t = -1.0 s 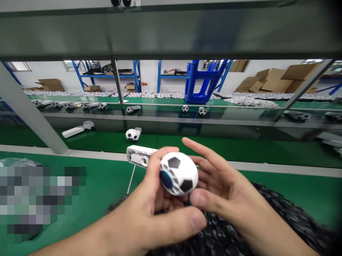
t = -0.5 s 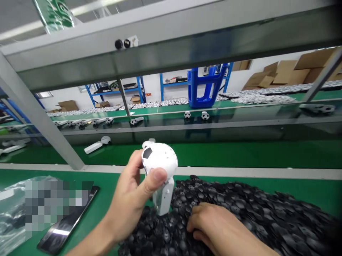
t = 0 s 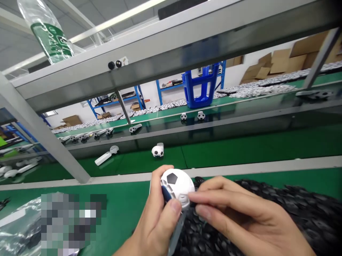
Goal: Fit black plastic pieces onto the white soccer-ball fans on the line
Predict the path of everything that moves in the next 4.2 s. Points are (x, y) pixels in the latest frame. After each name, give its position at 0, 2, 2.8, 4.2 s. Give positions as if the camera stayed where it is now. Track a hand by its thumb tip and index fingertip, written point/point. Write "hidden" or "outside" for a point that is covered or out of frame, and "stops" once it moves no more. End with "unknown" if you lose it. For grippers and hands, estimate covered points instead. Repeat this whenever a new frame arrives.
white soccer-ball handheld fan: (177, 199) (179, 215) (184, 218) (194, 229)
black plastic pentagon piece: hidden (165, 179) (177, 182) (195, 197)
left hand: (180, 190)/(174, 171) (182, 182)/(170, 176) (182, 200)/(173, 168) (221, 238)/(198, 183)
right hand: (195, 201)/(187, 197) (216, 248)/outside (217, 239)/(204, 214) (188, 215)/(175, 195)

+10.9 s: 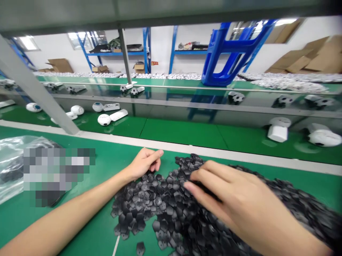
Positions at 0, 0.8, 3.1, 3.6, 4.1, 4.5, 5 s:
left hand: (162, 152)/(159, 161) (167, 152)/(157, 172) (170, 206)/(166, 179) (167, 194)/(166, 183) (161, 188)/(167, 181) (161, 190)/(164, 186) (169, 208)/(180, 176)
right hand: (184, 180)/(189, 186) (210, 217)/(206, 187) unknown

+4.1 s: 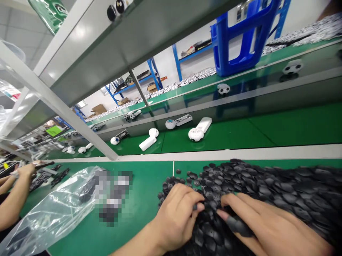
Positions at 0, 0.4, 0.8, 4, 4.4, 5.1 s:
white soccer-ball handheld fan: (150, 140) (150, 140) (150, 140) (249, 203) (240, 221) (204, 154)
left hand: (201, 209)/(207, 201) (202, 212)/(204, 207) (218, 237)/(220, 194) (268, 217)/(258, 177) (264, 234)/(243, 178) (278, 208)/(232, 172)
right hand: (229, 213)/(219, 203) (228, 214)/(227, 211) (247, 221)/(224, 208) (251, 214)/(270, 194) (265, 225)/(219, 176) (265, 248)/(243, 200)

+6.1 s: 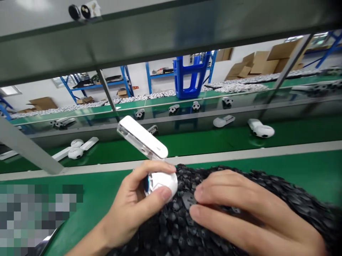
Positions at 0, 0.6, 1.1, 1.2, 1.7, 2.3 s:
white soccer-ball handheld fan: (153, 158) (150, 175) (151, 188) (150, 192) (127, 167) (147, 170)
black plastic pentagon piece: hidden (177, 201) (162, 188) (157, 184) (142, 171) (156, 170)
left hand: (171, 188)/(173, 170) (176, 210)/(187, 178) (198, 243)/(194, 201) (198, 232)/(193, 205) (163, 182)/(151, 155) (166, 184)/(163, 158)

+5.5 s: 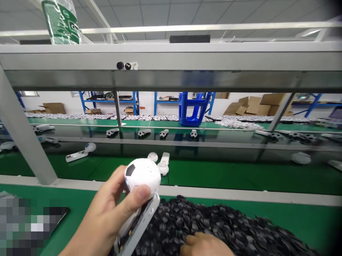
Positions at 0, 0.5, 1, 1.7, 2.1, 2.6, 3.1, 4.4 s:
white soccer-ball handheld fan: (141, 198) (161, 213) (172, 219) (177, 228) (180, 242) (154, 232) (163, 245) (179, 253)
black plastic pentagon piece: hidden hidden (183, 235) (185, 243) (171, 217) (158, 192) (169, 204) (180, 218)
left hand: (150, 173)/(147, 172) (167, 204)/(161, 184) (177, 228)/(166, 189) (180, 235)/(178, 198) outside/(181, 211) (170, 202)/(160, 183) (180, 227)/(172, 189) (181, 248)/(183, 196)

